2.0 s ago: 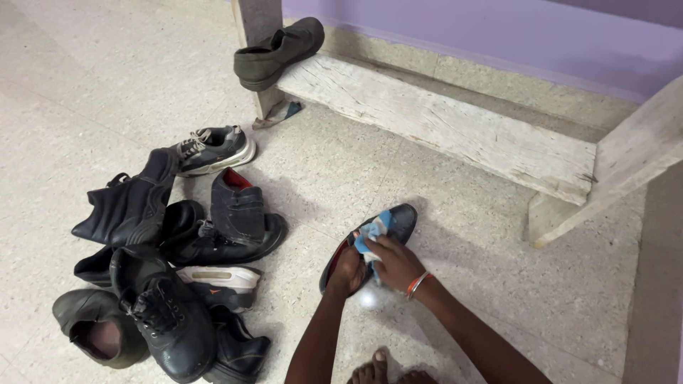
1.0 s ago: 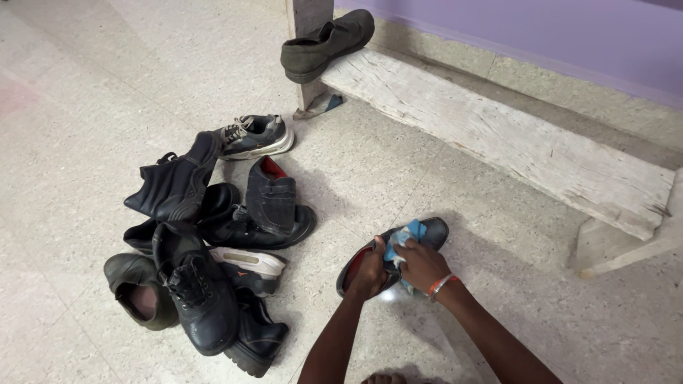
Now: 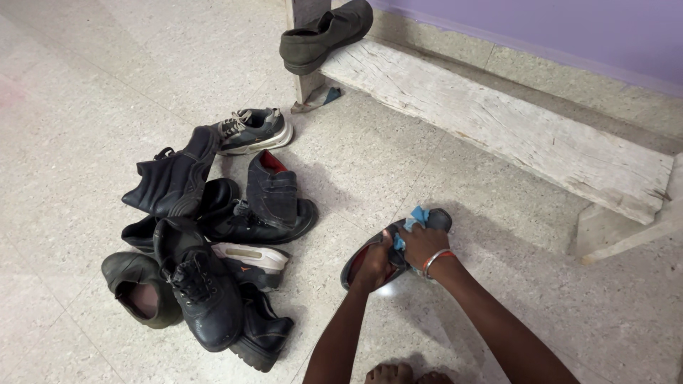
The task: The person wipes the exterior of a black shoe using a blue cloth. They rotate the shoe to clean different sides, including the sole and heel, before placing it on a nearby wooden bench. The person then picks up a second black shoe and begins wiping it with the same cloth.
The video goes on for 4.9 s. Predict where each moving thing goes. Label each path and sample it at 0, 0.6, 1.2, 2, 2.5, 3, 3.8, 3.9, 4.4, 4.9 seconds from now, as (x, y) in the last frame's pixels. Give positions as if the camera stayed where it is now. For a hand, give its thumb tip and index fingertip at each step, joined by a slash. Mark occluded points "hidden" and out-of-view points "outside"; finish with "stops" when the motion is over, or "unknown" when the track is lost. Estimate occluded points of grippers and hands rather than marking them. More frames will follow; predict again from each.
blue and white cloth: (411, 226) (430, 214) (424, 239) (406, 230) (425, 225) (431, 213) (396, 246) stops
left hand: (383, 233)/(401, 237) (385, 231)/(403, 236) (385, 234)/(401, 236) (382, 233)/(402, 239) (383, 231)/(402, 237) (375, 230)/(399, 233) (371, 227)/(397, 231) stops
right hand: (408, 244)/(400, 228) (442, 232)/(431, 220) (433, 219)/(426, 219) (411, 241)/(406, 225) (433, 238)/(419, 228) (439, 234)/(423, 222) (409, 257)/(399, 236) (410, 256)/(400, 236) (410, 257)/(397, 239) (406, 254)/(390, 232)

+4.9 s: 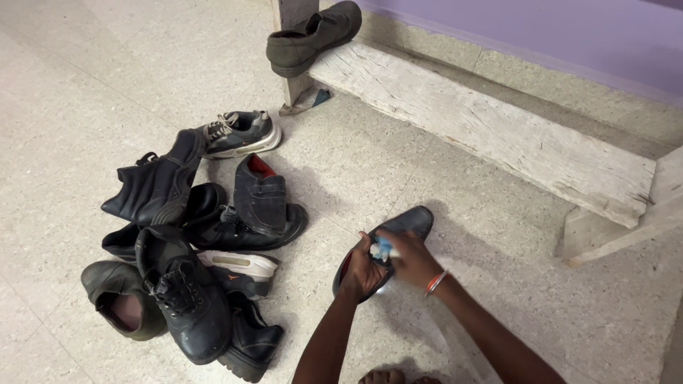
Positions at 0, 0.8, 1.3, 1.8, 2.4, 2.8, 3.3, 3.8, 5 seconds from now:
black loafer with red lining: (382, 247) (383, 249) (372, 241) (369, 237) (367, 241) (371, 232) (374, 229) (369, 233) (382, 205)
blue and white cloth: (382, 249) (406, 215) (401, 206) (400, 217) (387, 205) (343, 249) (346, 248) (384, 218) (416, 218)
left hand: (360, 230)/(386, 235) (367, 231)/(390, 232) (392, 241)/(384, 228) (392, 244)/(386, 230) (393, 243)/(387, 228) (384, 242)/(362, 237) (392, 245)/(383, 238) (336, 244)/(351, 234) (410, 215)/(406, 220)
right hand: (397, 256)/(380, 234) (418, 221)/(406, 208) (409, 218)/(396, 199) (407, 227)/(394, 214) (397, 218)/(385, 201) (360, 253)/(344, 247) (366, 256)/(349, 246) (396, 228)/(381, 214) (412, 213)/(408, 195)

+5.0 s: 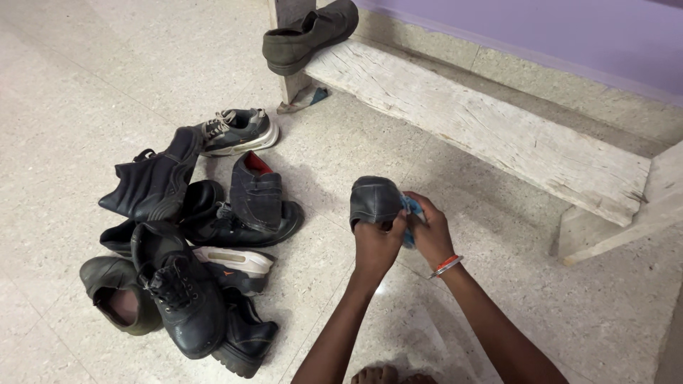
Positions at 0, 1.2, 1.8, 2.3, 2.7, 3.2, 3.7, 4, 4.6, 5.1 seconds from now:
black loafer with red lining: (377, 203) (372, 197) (373, 198) (366, 198) (363, 196) (361, 211) (361, 220) (361, 223) (385, 229) (375, 252)
blue and white cloth: (412, 217) (402, 199) (407, 204) (394, 199) (391, 200) (417, 208) (406, 240) (402, 247) (397, 232) (379, 237)
left hand: (404, 213)/(401, 217) (357, 195)/(386, 191) (362, 201)/(394, 207) (366, 202)/(386, 198) (363, 205)/(383, 198) (400, 220)/(402, 220) (413, 265)/(411, 258) (377, 230)/(396, 240) (384, 239)/(384, 244) (365, 242)/(373, 252)
right hand: (408, 211)/(404, 193) (407, 204)/(401, 181) (408, 208)/(403, 185) (403, 209)/(395, 185) (401, 209)/(390, 186) (413, 208)/(407, 188) (412, 248)/(401, 231) (407, 252)/(397, 236) (401, 237)/(395, 221) (389, 247)/(371, 240)

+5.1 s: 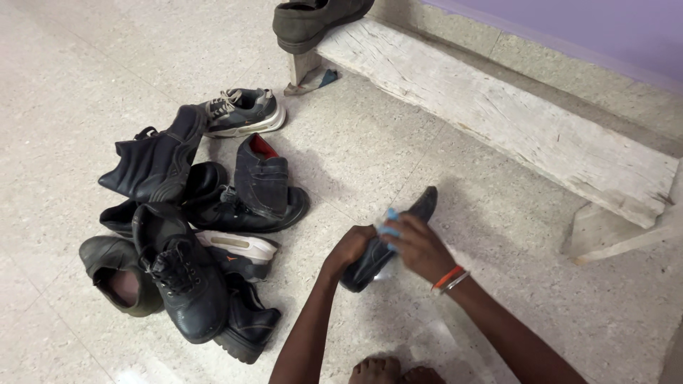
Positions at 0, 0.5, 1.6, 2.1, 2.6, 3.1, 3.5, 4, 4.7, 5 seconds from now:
black loafer with red lining: (384, 243) (380, 226) (392, 235) (362, 196) (384, 67) (390, 70) (358, 41) (347, 40) stops
black loafer with red lining: (261, 176) (261, 176) (261, 176) (261, 176) (261, 176) (261, 176) (261, 176) (261, 176) (266, 186) (262, 193)
blue and white cloth: (390, 228) (397, 226) (400, 219) (386, 192) (411, 71) (411, 76) (385, 107) (389, 119) (401, 160) (420, 177)
left hand: (374, 233)/(381, 244) (384, 254)/(392, 246) (384, 225)/(397, 228) (369, 201)/(373, 201) (392, 118)/(380, 83) (367, 121)/(331, 89) (336, 70)/(312, 53) (296, 146)/(287, 126) (313, 189)/(313, 180) (305, 179)/(304, 174)
right hand: (399, 239)/(382, 231) (410, 239)/(399, 216) (420, 233)/(402, 220) (403, 206)/(385, 187) (413, 97)/(411, 62) (405, 94)/(416, 61) (388, 113)/(387, 83) (391, 123)/(391, 95) (403, 166)/(401, 141) (420, 180)/(419, 156)

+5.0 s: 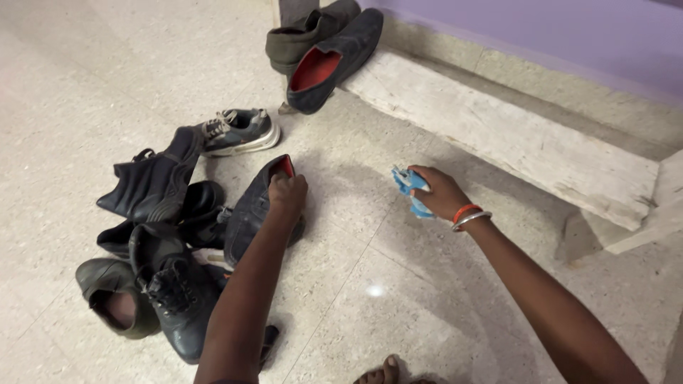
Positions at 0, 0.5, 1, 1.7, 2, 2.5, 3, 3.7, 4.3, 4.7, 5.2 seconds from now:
black loafer with red lining: (256, 208) (388, 239) (385, 248) (371, 238) (369, 246) (370, 238) (384, 242) (383, 249) (388, 254) stops
blue and white cloth: (411, 190) (435, 185) (417, 250) (423, 208) (406, 213) (432, 196) (399, 221) (406, 219) (373, 239) (380, 227) (378, 231)
left hand: (300, 194)/(299, 189) (368, 216)/(355, 220) (385, 226)/(380, 241) (371, 236)/(368, 255) (387, 252)/(386, 243) (383, 238)/(378, 243) (378, 230)/(385, 236) (383, 239)/(388, 255) (398, 254)/(400, 254) (401, 251)/(402, 249) (403, 256)/(401, 255)
right hand: (411, 193)/(410, 169) (433, 191)/(438, 165) (417, 242)/(420, 221) (422, 204)/(427, 189) (408, 208)/(412, 194) (430, 194)/(446, 184) (412, 241)/(392, 223) (418, 246)/(404, 220) (394, 253)/(368, 241) (396, 241)/(380, 227) (390, 256)/(375, 240)

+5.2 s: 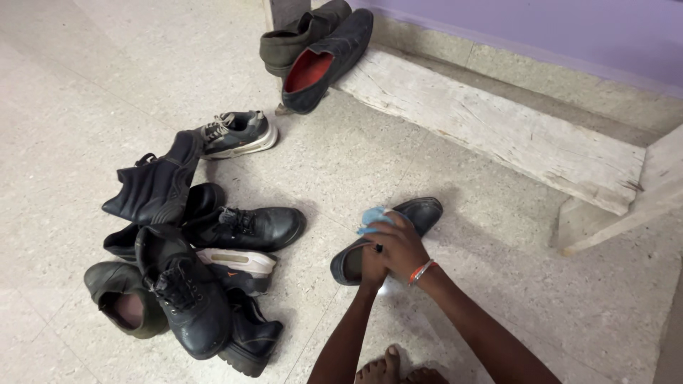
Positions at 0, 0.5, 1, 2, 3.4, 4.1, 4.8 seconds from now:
blue and white cloth: (375, 221) (380, 211) (385, 220) (358, 226) (402, 206) (394, 213) (364, 238)
left hand: (400, 244)/(398, 244) (393, 236)/(394, 240) (371, 220)/(384, 220) (347, 221)/(370, 218) (374, 228)/(387, 225) (398, 257)/(397, 243) (363, 228)/(377, 230)
right hand: (387, 245)/(372, 229) (394, 234)/(374, 216) (403, 241)/(387, 222) (375, 240)/(361, 226) (410, 224)/(400, 210) (403, 229)/(398, 212) (388, 251)/(372, 237)

